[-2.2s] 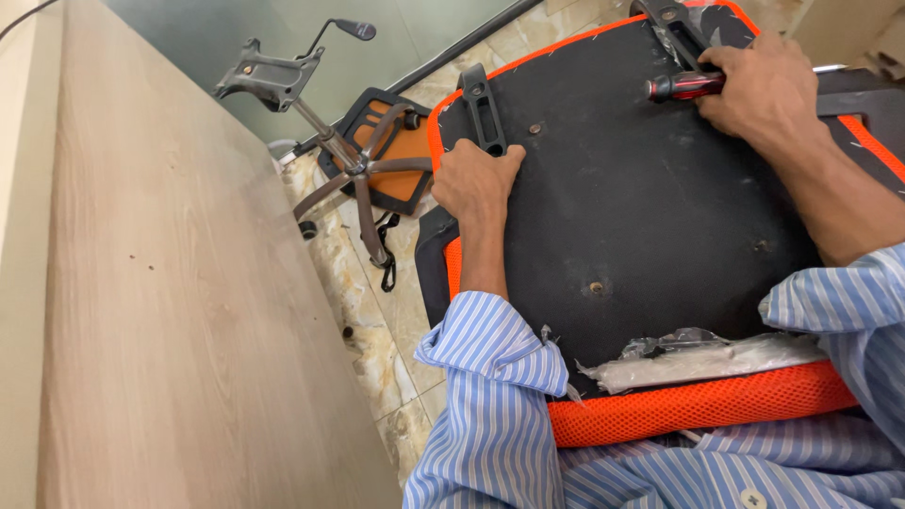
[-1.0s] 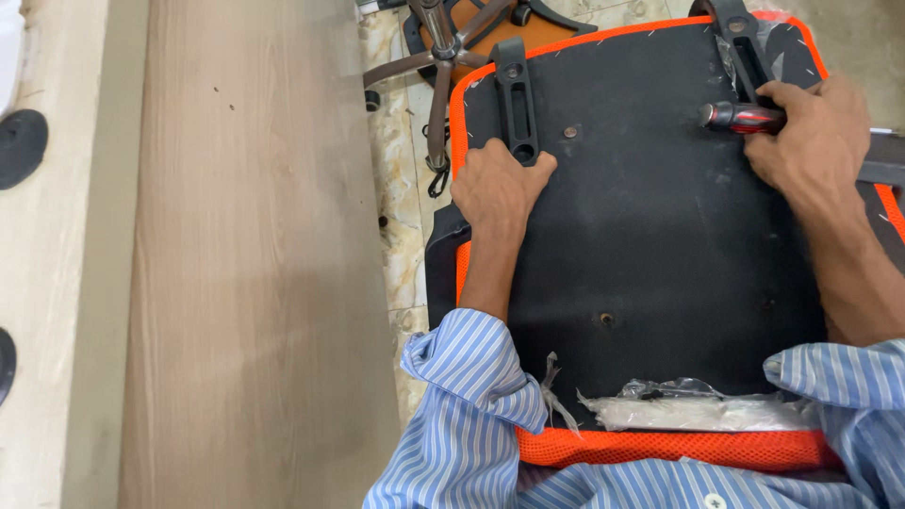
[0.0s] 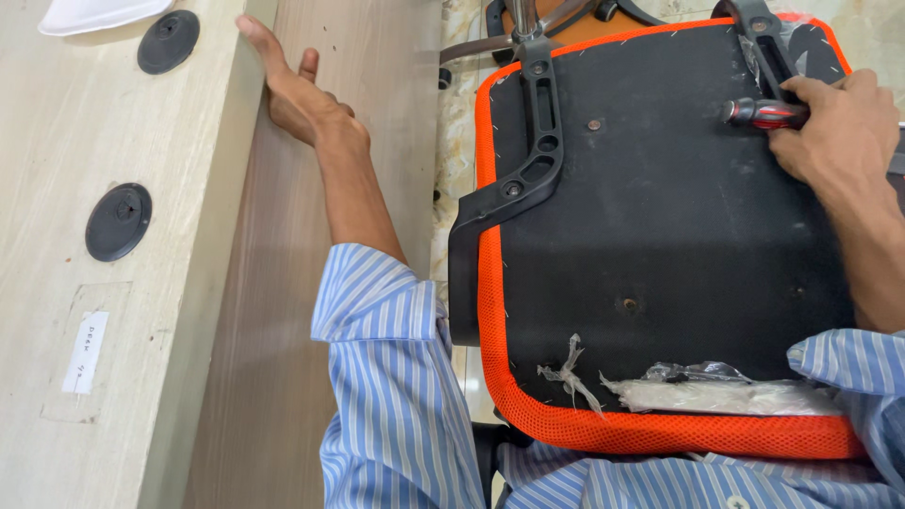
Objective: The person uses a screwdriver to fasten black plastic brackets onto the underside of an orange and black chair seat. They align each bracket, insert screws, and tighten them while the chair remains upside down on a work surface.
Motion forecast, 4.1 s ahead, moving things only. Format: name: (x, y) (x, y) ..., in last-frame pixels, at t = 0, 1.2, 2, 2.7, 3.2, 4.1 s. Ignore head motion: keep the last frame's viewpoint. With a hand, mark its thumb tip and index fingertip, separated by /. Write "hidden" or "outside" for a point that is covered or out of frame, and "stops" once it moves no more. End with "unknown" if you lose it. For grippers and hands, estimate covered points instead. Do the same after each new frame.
orange and black chair seat: (686, 229) (639, 239) (611, 247) (593, 239) (602, 198) (640, 149)
red and black screwdriver: (775, 115) (713, 124) (669, 137) (648, 135) (663, 86) (730, 35)
left hand: (250, 32)/(280, 43) (271, 139)/(292, 132) (179, 350)/(249, 299) (205, 317)/(252, 298) (203, 356)/(244, 340) (175, 384)/(235, 338)
right hand: (785, 138)/(798, 98) (727, 144)/(737, 103) (689, 154)/(684, 114) (664, 154)/(654, 105) (675, 108)/(673, 61) (733, 61)/(745, 9)

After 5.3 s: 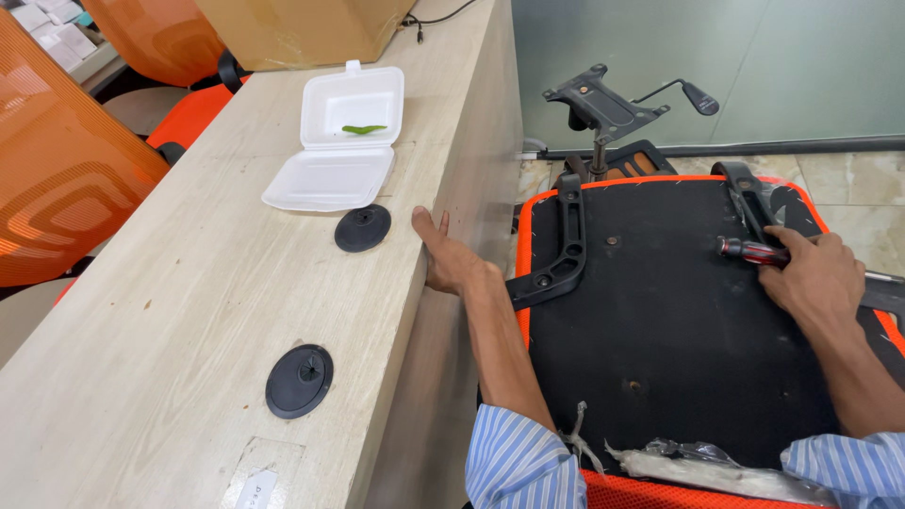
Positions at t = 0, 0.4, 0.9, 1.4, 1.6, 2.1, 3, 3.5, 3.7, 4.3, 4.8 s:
orange and black chair seat: (686, 322) (681, 319) (702, 307) (694, 307) (691, 315) (748, 324) (741, 280) (742, 297) (745, 291) (727, 281) (726, 278)
red and black screwdriver: (761, 253) (759, 251) (782, 239) (778, 234) (778, 240) (882, 245) (904, 201) outside outside (885, 221) (869, 245)
left hand: (422, 207)/(440, 218) (434, 213)/(450, 222) (437, 202)/(455, 220) (608, 235)/(554, 249) (610, 247)/(553, 246) (641, 259)/(583, 253) (606, 241)/(541, 236) (612, 250)/(543, 251) (611, 249)/(545, 244) (599, 247)/(535, 238) (587, 257)/(517, 254)
right hand: (771, 273)/(776, 234) (766, 267)/(771, 228) (766, 253)/(801, 220) (757, 239)/(799, 238) (766, 251)/(802, 240) (855, 251)/(897, 246) (871, 186)/outside (889, 217)/outside (896, 214)/outside (864, 203)/outside (853, 239)/(903, 208)

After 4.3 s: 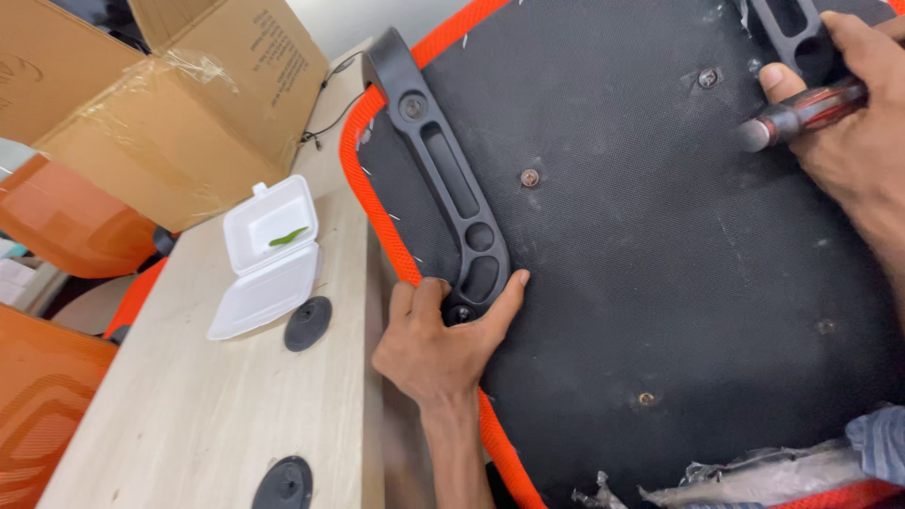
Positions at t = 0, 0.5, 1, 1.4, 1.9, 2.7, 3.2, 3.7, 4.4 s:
orange and black chair seat: (679, 247) (671, 250) (676, 278) (682, 308) (678, 308) (677, 309) (683, 309) (684, 313) (683, 284)
red and black screwdriver: (817, 107) (810, 145) (723, 278) (676, 316) (663, 314) (673, 319) (689, 319) (700, 326) (692, 303)
left hand: (518, 274)/(445, 296) (510, 292)/(434, 321) (467, 292)/(423, 340) (443, 315)/(411, 352) (431, 324)/(403, 359) (451, 318)/(409, 378) (450, 318)/(409, 383) (452, 309)/(404, 368) (466, 290)/(433, 330)
right hand: (784, 99)/(834, 45) (789, 146)/(823, 91) (645, 287)/(678, 221) (615, 333)/(637, 268) (610, 340)/(636, 267) (616, 334)/(644, 270) (621, 327)/(648, 267) (630, 332)/(665, 277) (624, 314)/(648, 263)

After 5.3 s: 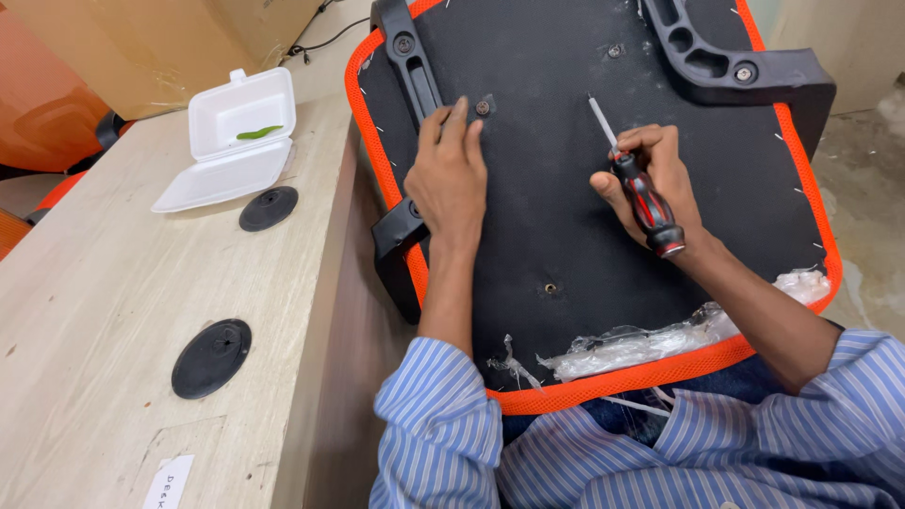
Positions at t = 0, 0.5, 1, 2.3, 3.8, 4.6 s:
red and black screwdriver: (636, 188) (583, 143) (553, 150) (526, 118) (531, 142) (594, 96)
left hand: (474, 122)/(458, 106) (488, 103)/(484, 100) (479, 100)/(484, 94) (472, 108)/(477, 95) (483, 103)/(478, 101) (489, 102)/(481, 99)
right hand: (592, 185)/(627, 147) (528, 153)/(547, 118) (500, 158)/(524, 128) (473, 128)/(504, 111) (489, 164)/(526, 123) (587, 101)/(626, 71)

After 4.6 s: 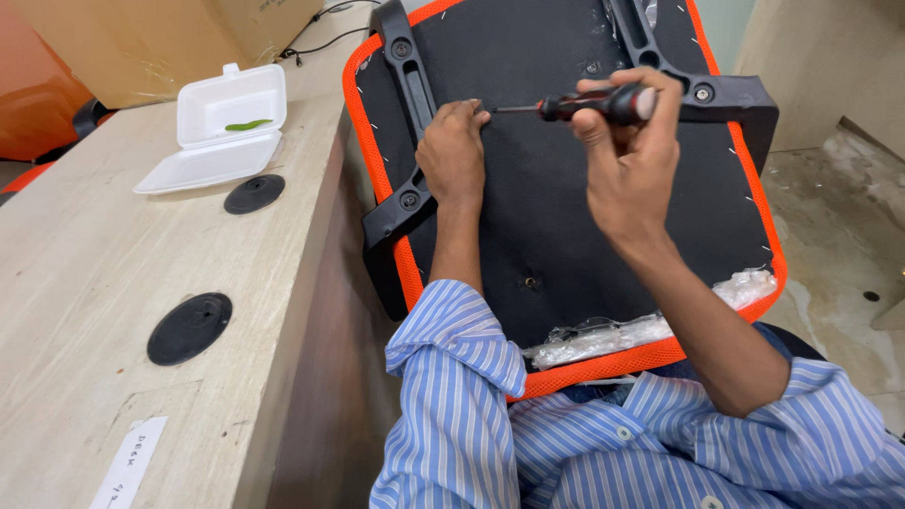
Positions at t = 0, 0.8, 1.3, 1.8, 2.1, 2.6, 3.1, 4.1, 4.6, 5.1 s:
orange and black chair seat: (563, 178) (566, 175) (575, 181) (574, 187) (577, 191) (602, 229) (586, 225) (604, 228) (611, 229) (604, 236)
red and black screwdriver: (583, 106) (752, 149) (779, 167) (801, 167) (826, 164) (828, 188) (739, 162) (602, 137) (610, 142) (597, 149)
left hand: (482, 110)/(474, 107) (472, 172)/(411, 158) (466, 175)/(414, 162) (457, 175)/(409, 168) (452, 176)/(410, 172) (470, 208)/(429, 195) (470, 190)/(432, 183) (522, 162)/(514, 145) (530, 169)/(521, 152) (530, 181)/(523, 163)
right hand: (577, 110)/(612, 86) (718, 154)/(758, 133) (743, 163)/(771, 158) (764, 165)/(781, 163) (778, 159)/(800, 152) (779, 195)/(806, 186) (720, 177)/(750, 155) (630, 134)/(633, 124) (624, 140)/(637, 129) (604, 151)/(616, 138)

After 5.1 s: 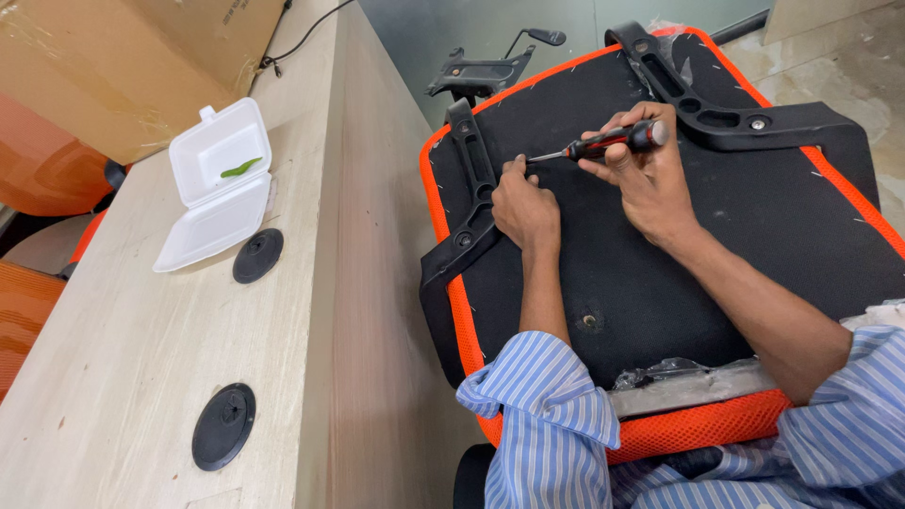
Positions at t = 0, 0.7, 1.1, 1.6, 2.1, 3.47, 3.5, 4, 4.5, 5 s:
orange and black chair seat: (629, 230) (635, 228) (634, 224) (636, 218) (629, 213) (620, 206) (620, 204) (609, 197) (597, 202) (597, 192)
red and black screwdriver: (600, 144) (598, 147) (598, 140) (575, 120) (555, 95) (531, 94) (530, 95) (508, 124) (511, 123) (514, 130)
left hand: (531, 181)/(520, 161) (536, 181)/(525, 158) (538, 179)/(505, 145) (539, 159)/(531, 151) (565, 127)/(549, 135) (541, 146)/(533, 153) (543, 146)/(533, 155) (542, 141)/(536, 161) (522, 150)/(524, 163) (531, 143)/(527, 158)
right hand: (607, 150)/(623, 123) (600, 156)/(620, 126) (602, 153)/(617, 120) (547, 136)/(583, 98) (527, 110)/(570, 72) (511, 109)/(534, 81) (508, 108)/(530, 84) (497, 141)/(499, 115) (503, 137)/(515, 118) (507, 145)/(510, 125)

